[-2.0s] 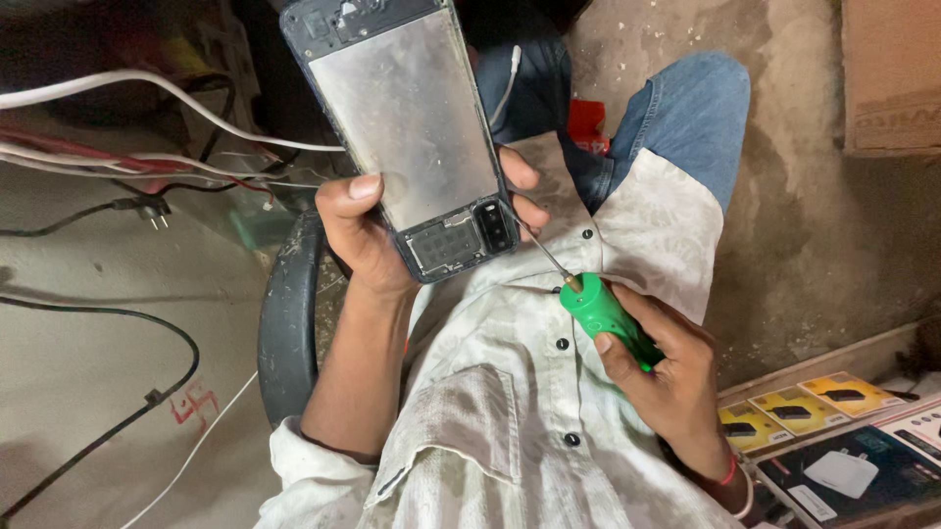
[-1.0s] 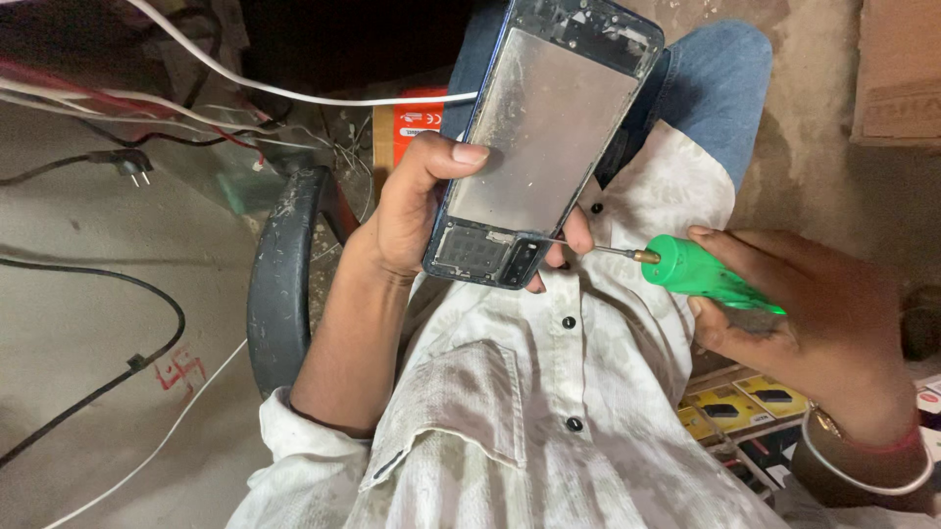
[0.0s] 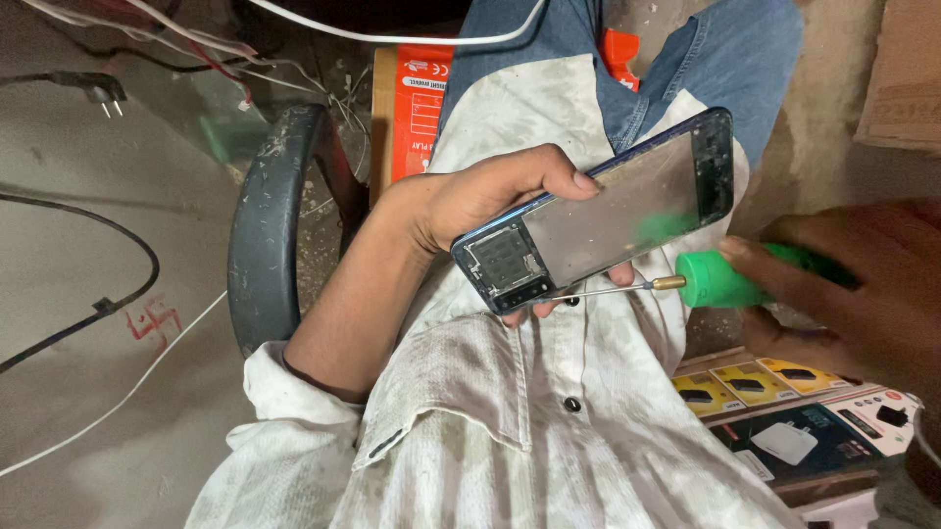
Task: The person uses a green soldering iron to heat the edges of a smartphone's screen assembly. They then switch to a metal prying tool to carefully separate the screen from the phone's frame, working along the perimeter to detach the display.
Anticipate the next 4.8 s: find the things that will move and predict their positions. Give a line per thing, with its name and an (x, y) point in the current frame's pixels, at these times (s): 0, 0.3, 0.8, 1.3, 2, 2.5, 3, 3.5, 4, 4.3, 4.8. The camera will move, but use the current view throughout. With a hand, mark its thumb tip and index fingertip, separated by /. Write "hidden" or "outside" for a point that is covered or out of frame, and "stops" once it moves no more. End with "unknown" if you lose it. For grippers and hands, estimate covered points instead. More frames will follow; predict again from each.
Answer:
opened smartphone with blue frame: (600, 210) (611, 120) (468, 35) (475, 42) (502, 67) (547, 145) (586, 207) (672, 347) (652, 318) (632, 279) (558, 188)
green-handled tool with metal tip: (741, 278) (761, 282) (642, 291) (634, 280) (624, 268) (670, 276) (705, 287) (821, 325) (864, 369) (753, 334) (694, 240)
left hand: (580, 182)/(632, 246) (537, 120)/(646, 171) (436, 121)/(585, 35) (454, 137)/(591, 68) (494, 136)/(576, 31) (614, 188)/(620, 83) (649, 315)/(666, 256) (537, 437)/(702, 401) (636, 337)/(737, 279) (603, 318)/(682, 73) (472, 72)/(594, 47)
right hand: (740, 318)/(709, 243) (768, 347)/(755, 278) (639, 313)/(659, 265) (634, 300)/(652, 254) (629, 279)/(627, 241) (636, 268)/(649, 230) (667, 277)/(693, 249) (759, 315)/(811, 290) (874, 376)/(870, 307) (789, 347)/(754, 272) (674, 257)/(714, 203)

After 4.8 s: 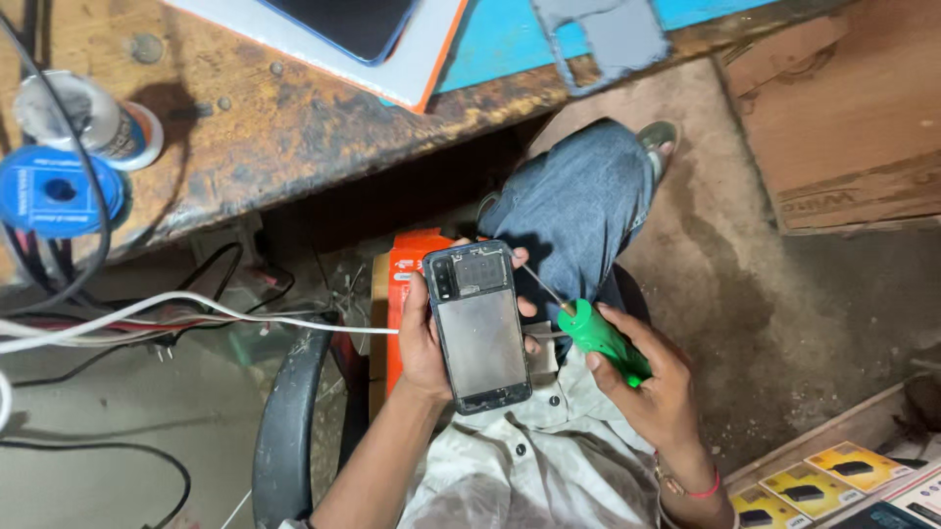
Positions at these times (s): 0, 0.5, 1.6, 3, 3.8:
opened smartphone with blue frame: (478, 328) (477, 315) (486, 319) (477, 339) (534, 322)
green-handled tool with metal tip: (601, 339) (601, 307) (640, 301) (598, 307) (604, 346)
left hand: (404, 270)/(480, 237) (416, 268)/(486, 238) (432, 265)/(495, 235) (453, 278)/(500, 266) (506, 282)/(494, 251)
right hand: (592, 355)/(607, 310) (594, 325)/(601, 278) (630, 313)/(645, 268) (596, 327)/(595, 277) (602, 365)/(609, 315)

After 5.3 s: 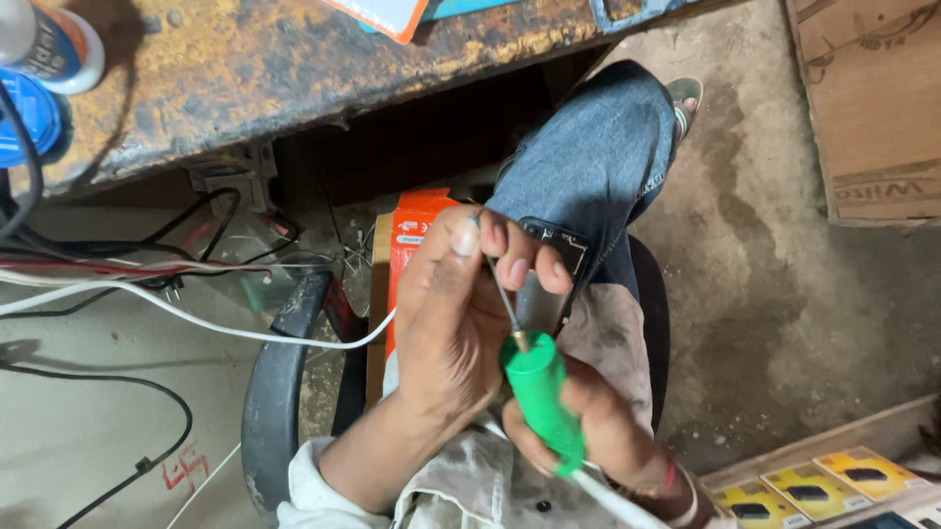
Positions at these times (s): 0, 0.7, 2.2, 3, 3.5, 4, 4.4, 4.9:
opened smartphone with blue frame: (544, 291) (544, 291) (538, 307) (466, 331) (446, 334) stops
green-handled tool with metal tip: (541, 397) (528, 400) (694, 335) (641, 356) (639, 344) (641, 346) (635, 344) (643, 345)
left hand: (455, 237)/(495, 262) (418, 230)/(451, 235) (544, 288)/(511, 239) (391, 276)/(480, 223) (367, 282)/(478, 236) (371, 286)/(484, 248) (379, 280)/(490, 248) (377, 279)/(486, 244)
right hand: (570, 370)/(514, 387) (545, 380)/(485, 369) (687, 349)/(699, 303) (634, 374)/(647, 316) (630, 362)/(644, 303) (632, 365)/(640, 305) (626, 366)/(634, 305) (629, 362)/(646, 304)

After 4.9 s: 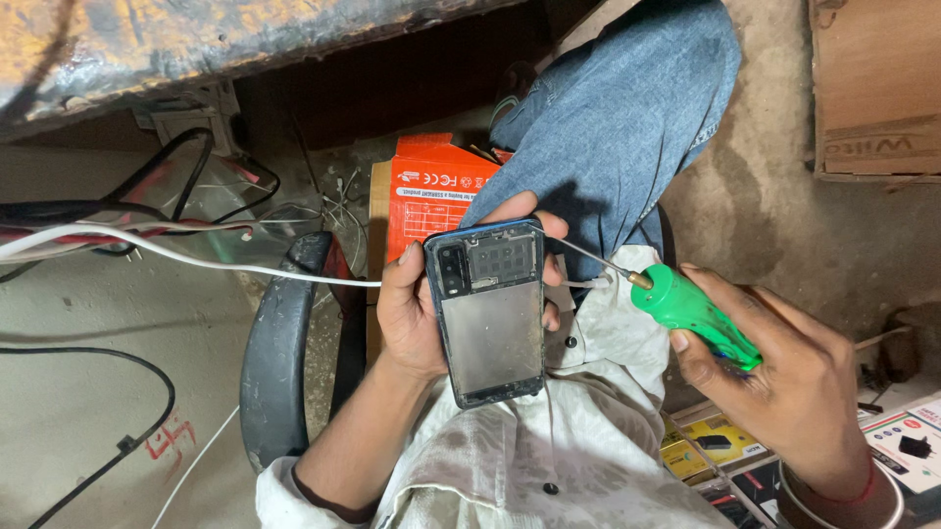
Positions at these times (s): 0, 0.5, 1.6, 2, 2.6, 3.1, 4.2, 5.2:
opened smartphone with blue frame: (487, 312) (483, 324) (482, 325) (484, 325) (485, 323) (482, 333) (494, 337) (488, 327)
green-handled tool with metal tip: (690, 313) (726, 309) (735, 310) (729, 310) (730, 306) (744, 303) (718, 304) (738, 305)
left hand: (406, 244)/(524, 204) (415, 237)/(539, 217) (413, 237)/(542, 224) (412, 238)/(544, 220) (408, 239)/(541, 217) (416, 236)/(548, 228) (437, 243)/(568, 237) (417, 232)/(547, 217)
right hand: (673, 330)/(694, 270) (713, 324)/(732, 264) (719, 334)/(742, 265) (709, 326)/(730, 258) (712, 323)/(733, 254) (724, 323)/(744, 253) (699, 325)/(720, 253) (717, 322)/(744, 255)

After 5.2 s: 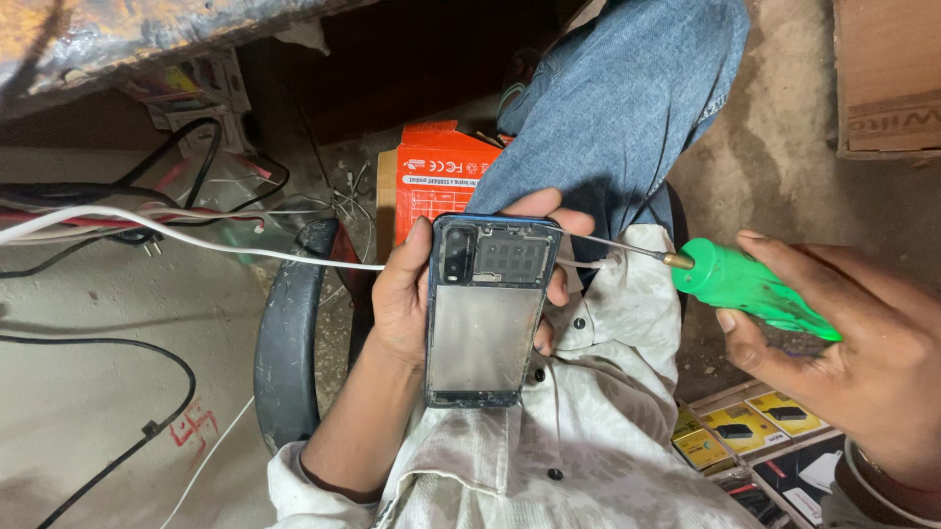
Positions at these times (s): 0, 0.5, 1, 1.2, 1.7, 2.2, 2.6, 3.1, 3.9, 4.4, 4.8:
opened smartphone with blue frame: (488, 312) (481, 311) (491, 316) (491, 318) (497, 325) (499, 326) (498, 324) (495, 331) (501, 326) stops
green-handled tool with metal tip: (747, 287) (751, 291) (743, 288) (738, 287) (716, 291) (709, 294) (712, 290) (737, 285) (715, 291) (702, 297) (697, 297)
left hand: (415, 216)/(548, 200) (410, 217)/(546, 207) (423, 221)/(557, 210) (424, 222)/(560, 211) (440, 233)/(572, 227) (449, 239)/(576, 236) (448, 238)/(573, 232) (474, 256)/(585, 258) (471, 248)/(583, 244) (443, 232)/(574, 231) (444, 232)/(574, 236)
right hand: (726, 304)/(753, 234) (729, 316)/(757, 240) (723, 310)/(747, 235) (715, 310)/(741, 235) (700, 310)/(716, 235) (692, 314)/(709, 244) (697, 316)/(715, 240) (719, 321)/(734, 231) (700, 314)/(713, 241) (688, 323)/(699, 248) (684, 325)/(695, 249)

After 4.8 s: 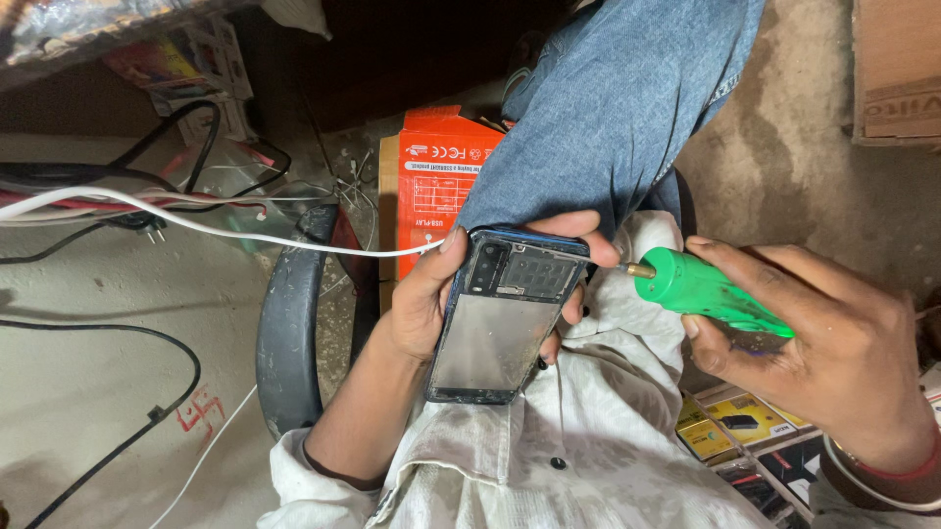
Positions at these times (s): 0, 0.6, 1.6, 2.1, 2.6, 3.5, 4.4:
green-handled tool with metal tip: (706, 291) (704, 292) (723, 288) (725, 284) (715, 287) (707, 289) (706, 285)
left hand: (447, 223)/(581, 227) (453, 227)/(583, 229) (473, 245)/(592, 242) (462, 222)/(594, 246) (461, 223)/(593, 236) (444, 222)/(586, 228) (430, 220)/(578, 214)
right hand: (692, 319)/(704, 242) (690, 318)/(701, 242) (714, 321)/(716, 236) (714, 320)/(719, 232) (699, 309)/(712, 236) (689, 318)/(704, 240) (687, 312)/(701, 236)

